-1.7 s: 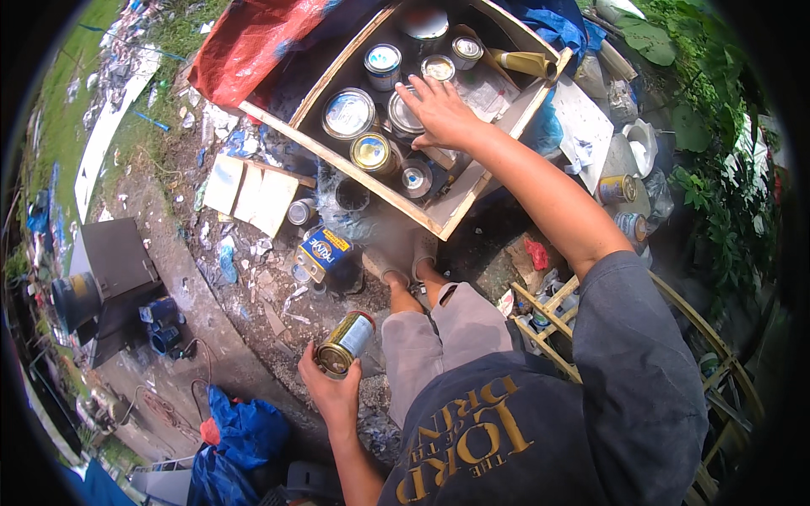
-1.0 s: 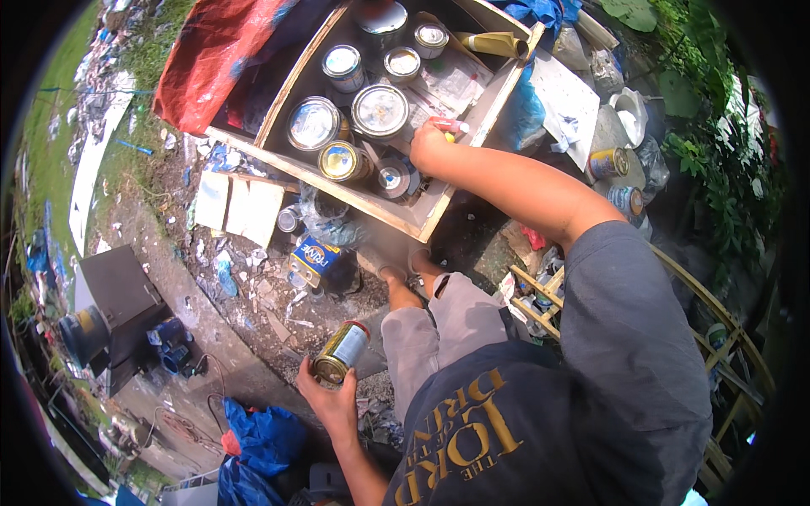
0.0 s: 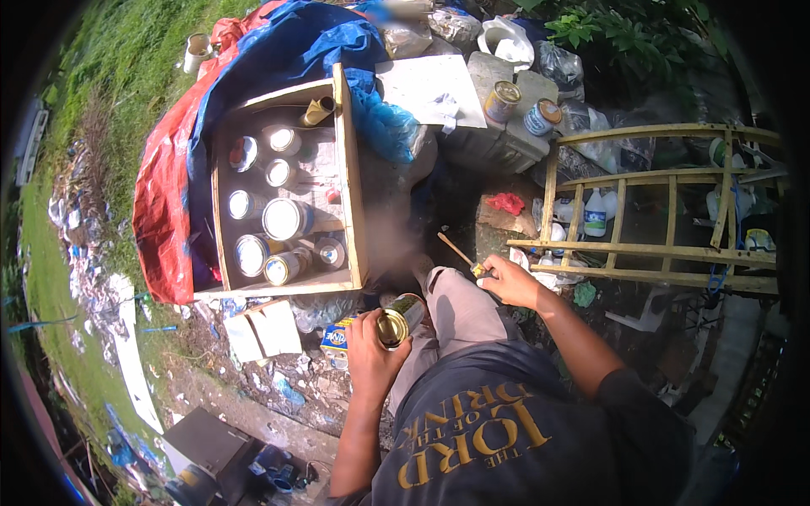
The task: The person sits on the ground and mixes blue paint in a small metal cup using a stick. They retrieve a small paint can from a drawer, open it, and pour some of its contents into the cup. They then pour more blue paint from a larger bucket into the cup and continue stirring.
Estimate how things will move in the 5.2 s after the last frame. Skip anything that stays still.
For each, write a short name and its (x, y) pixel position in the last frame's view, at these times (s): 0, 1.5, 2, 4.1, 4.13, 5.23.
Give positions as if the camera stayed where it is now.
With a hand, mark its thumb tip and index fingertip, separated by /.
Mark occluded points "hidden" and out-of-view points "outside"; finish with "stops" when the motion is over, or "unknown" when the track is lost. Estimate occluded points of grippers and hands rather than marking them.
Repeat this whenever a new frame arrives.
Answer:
small gold metal can: (400, 319) (409, 147) (400, 150) (409, 149) (409, 151) (430, 470)
small round metal can lid: (390, 330) (403, 142) (396, 148) (402, 152) (402, 154) (429, 470)
yellow-handled screwdriver: (470, 262) (449, 171) (443, 173) hidden hidden hidden
left hand: (405, 340)/(379, 312) (409, 154)/(396, 132) (403, 159)/(392, 135) (412, 162)/(388, 134) (412, 166)/(388, 138) (444, 474)/(414, 479)
right hand: (482, 282)/(485, 272) (436, 156)/(426, 158) (432, 158)/(424, 164) (510, 135)/(516, 121) (507, 138)/(515, 122) (444, 456)/(412, 468)

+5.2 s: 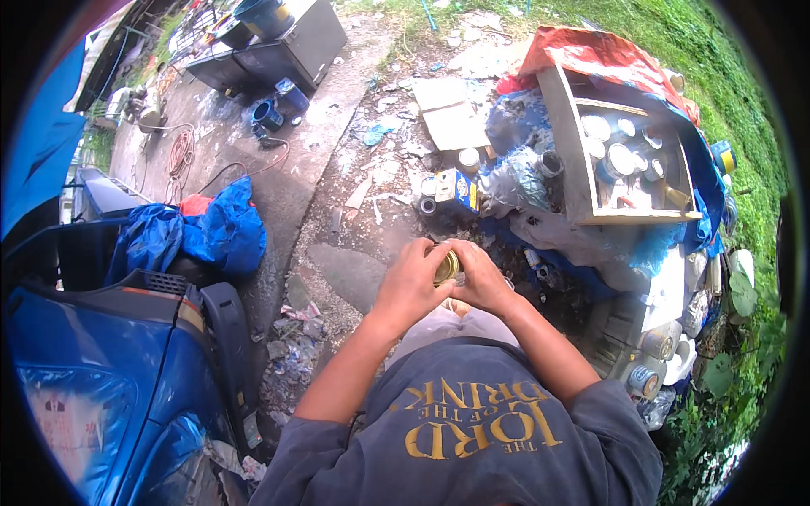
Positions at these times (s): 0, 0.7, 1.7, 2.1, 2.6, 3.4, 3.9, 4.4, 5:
small gold metal can: (445, 267) (309, 213) (253, 96) (274, 62) (293, 52) (272, 76) (271, 101) (254, 106) (253, 102)
small round metal can lid: (444, 266) (271, 205) (230, 170) (233, 84) (252, 42) hidden hidden hidden hidden
spray gun with blue-stained metal cup: (262, 132) (262, 132) (262, 132) (262, 132) (262, 132) (262, 132) (261, 137) (250, 131) (253, 114)
flat metal stirring stick: hidden hidden hidden hidden hidden hidden (267, 137) (258, 128) (262, 104)
red air hose: (240, 166) (240, 166) (240, 166) (240, 166) (240, 166) (240, 166) (241, 167) (232, 154) (226, 147)
left hand: (448, 284)/(449, 245) (276, 217)/(274, 211) (227, 176)/(228, 177) (231, 88)/(231, 89) (249, 46)/(249, 46) (257, 138)/(257, 150) (269, 141)/(269, 148) (257, 136)/(258, 143) (258, 122)/(256, 130)
right hand: (445, 286)/(446, 245) (324, 230)/(299, 194) (250, 107)/(259, 82) (269, 72)/(282, 51) (287, 61)/(300, 42) (270, 84)/(273, 67) (272, 108)/(269, 95) (256, 111)/(253, 99) (254, 107)/(252, 96)

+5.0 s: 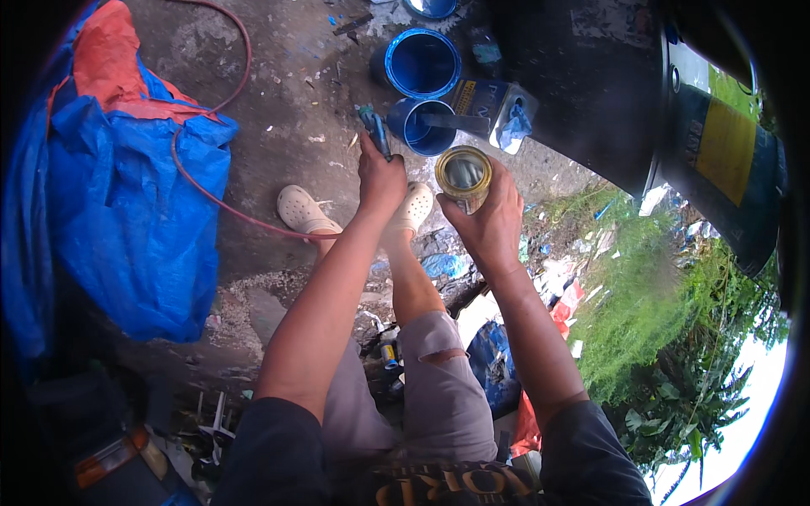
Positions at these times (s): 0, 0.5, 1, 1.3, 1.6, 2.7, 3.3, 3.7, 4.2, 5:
small gold metal can: (463, 177) (460, 181) (457, 183) (456, 185) (456, 185) (476, 207) (494, 141) (499, 52) (455, 45) (460, 48)
spray gun with blue-stained metal cup: (413, 126) (416, 138) (415, 142) (416, 143) (415, 143) (441, 151) (354, 135) (335, 121) (341, 118) (374, 97)
flat metal stirring stick: (453, 121) (465, 138) (466, 144) (468, 148) (467, 150) (460, 149) (345, 127) (332, 131) (330, 143) (391, 101)
red air hose: (248, 61) (244, 67) (200, 193) (201, 194) (201, 195) (272, 39) (281, 48) (276, 37) (277, 43) (267, 24)
left hand: (392, 156)/(361, 132) (401, 169)/(368, 139) (404, 172)/(369, 142) (404, 175)/(371, 144) (404, 177)/(371, 147) (424, 179)/(381, 145) (339, 175)/(321, 162) (327, 165)/(317, 161) (331, 168)/(326, 167) (362, 129)/(334, 123)
right hand: (446, 202)/(489, 158) (447, 206)/(486, 165) (447, 208)/(483, 170) (444, 208)/(482, 171) (442, 210)/(484, 168) (463, 229)/(515, 192) (491, 157)/(541, 133) (498, 60)/(531, 45) (453, 54)/(481, 28) (686, 100)/(685, 58)

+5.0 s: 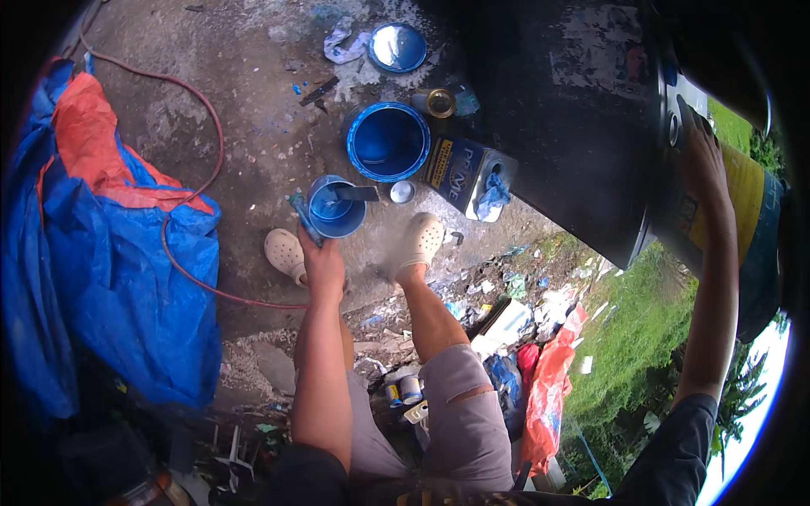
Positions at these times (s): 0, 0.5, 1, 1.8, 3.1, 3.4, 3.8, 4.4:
small round metal can lid: (673, 129) (696, 128) (468, 114) (439, 102) (448, 114) stops
spray gun with blue-stained metal cup: (333, 209) (326, 213) (326, 216) (316, 222) (444, 502) outside outside outside
flat metal stirring stick: (358, 194) (346, 194) (342, 204) (334, 213) hidden hidden hidden hidden
left hand: (332, 227)/(307, 217) (334, 236)/(312, 220) (332, 234)/(313, 223) (323, 240)/(311, 232) outside/(324, 485) outside/(319, 500) outside/(293, 503) outside
right hand: (683, 148)/(683, 96) (700, 132)/(709, 103) (460, 124)/(481, 121) (436, 113)/(443, 104) unknown

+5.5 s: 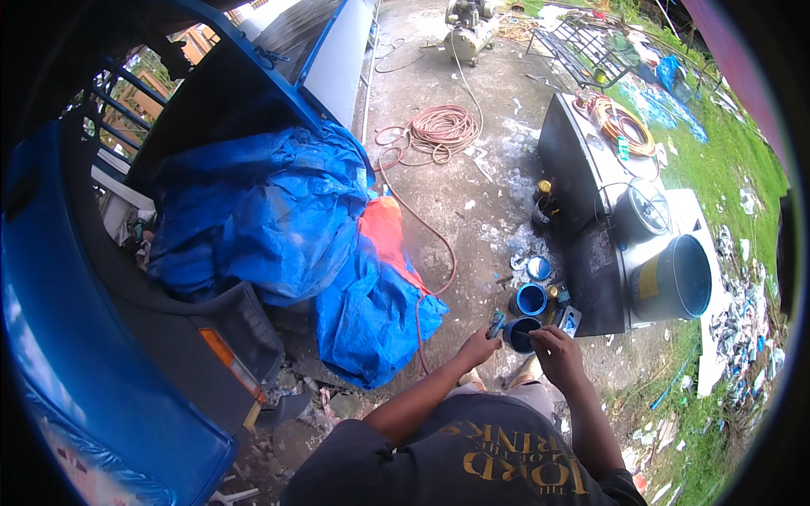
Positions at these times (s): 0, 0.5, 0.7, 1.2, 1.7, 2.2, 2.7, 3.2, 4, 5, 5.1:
spray gun with blue-stained metal cup: (519, 334) (517, 329) (515, 331) (514, 329) (522, 327) (535, 325) (529, 324) (532, 328) (532, 333) (526, 324) (527, 328)
flat metal stirring stick: (526, 335) (527, 324) (531, 324) (535, 324) (535, 334) (555, 335) (581, 321) (582, 317) (567, 331) (544, 342) (552, 331)
red air hose: (452, 256) (449, 252) (451, 254) (467, 261) (474, 265) (478, 264) (466, 264) (469, 266) stops
left hand: (500, 344)/(491, 340) (499, 340)/(489, 335) (498, 338)/(490, 335) (496, 335)/(492, 333) (501, 332)/(498, 332) (512, 332)/(505, 334) (509, 327)/(506, 338) (510, 330)/(507, 343) (508, 335)/(502, 342) stops
right hand: (536, 344)/(535, 339) (534, 336)/(533, 332) (540, 332)/(539, 327) (540, 335)/(540, 327) (547, 342)/(546, 334) (576, 341)/(574, 335) (617, 332)/(614, 323) (614, 328)/(611, 320) (579, 338)/(581, 328) (556, 348)/(556, 337) (559, 343)/(559, 331)

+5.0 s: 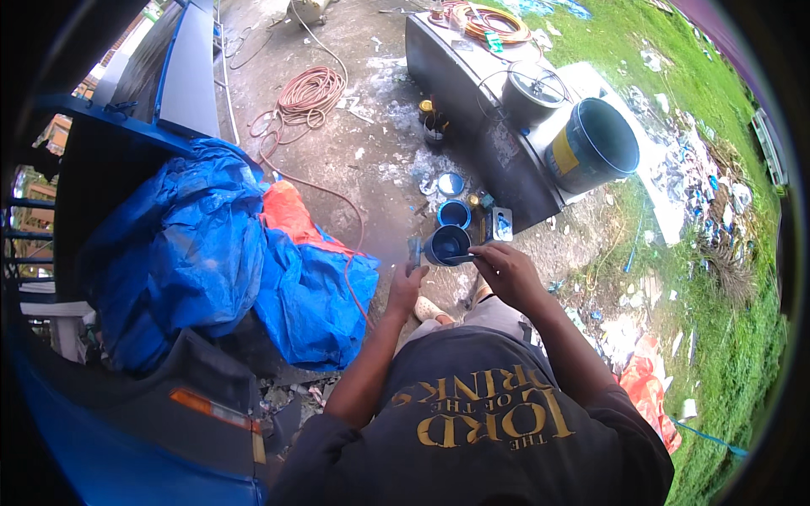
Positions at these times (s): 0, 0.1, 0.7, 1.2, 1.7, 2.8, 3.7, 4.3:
spray gun with blue-stained metal cup: (444, 247) (447, 250) (454, 257) (458, 260) (461, 257) (460, 255) (455, 253) (453, 249)
flat metal stirring stick: (461, 258) (464, 244) (465, 246) (468, 251) (472, 248) (464, 258) (482, 248) (477, 244)
red air hose: (358, 215) (363, 217) (361, 219) (361, 221) (363, 219) (364, 222) (385, 223) (375, 222)
left hand: (426, 268)/(420, 270) (425, 270)/(421, 271) (429, 274)/(429, 276) (433, 277)/(432, 278) (435, 276)/(435, 275) (436, 274)/(437, 272) (431, 269)/(430, 272) (430, 267)/(428, 271)
right hand: (476, 260)/(471, 248) (477, 253)/(472, 242) (475, 257)/(472, 250) (481, 259)/(475, 252) (484, 256)/(479, 248) (482, 262)/(477, 255) (491, 255)/(488, 248) (490, 250)/(484, 233)

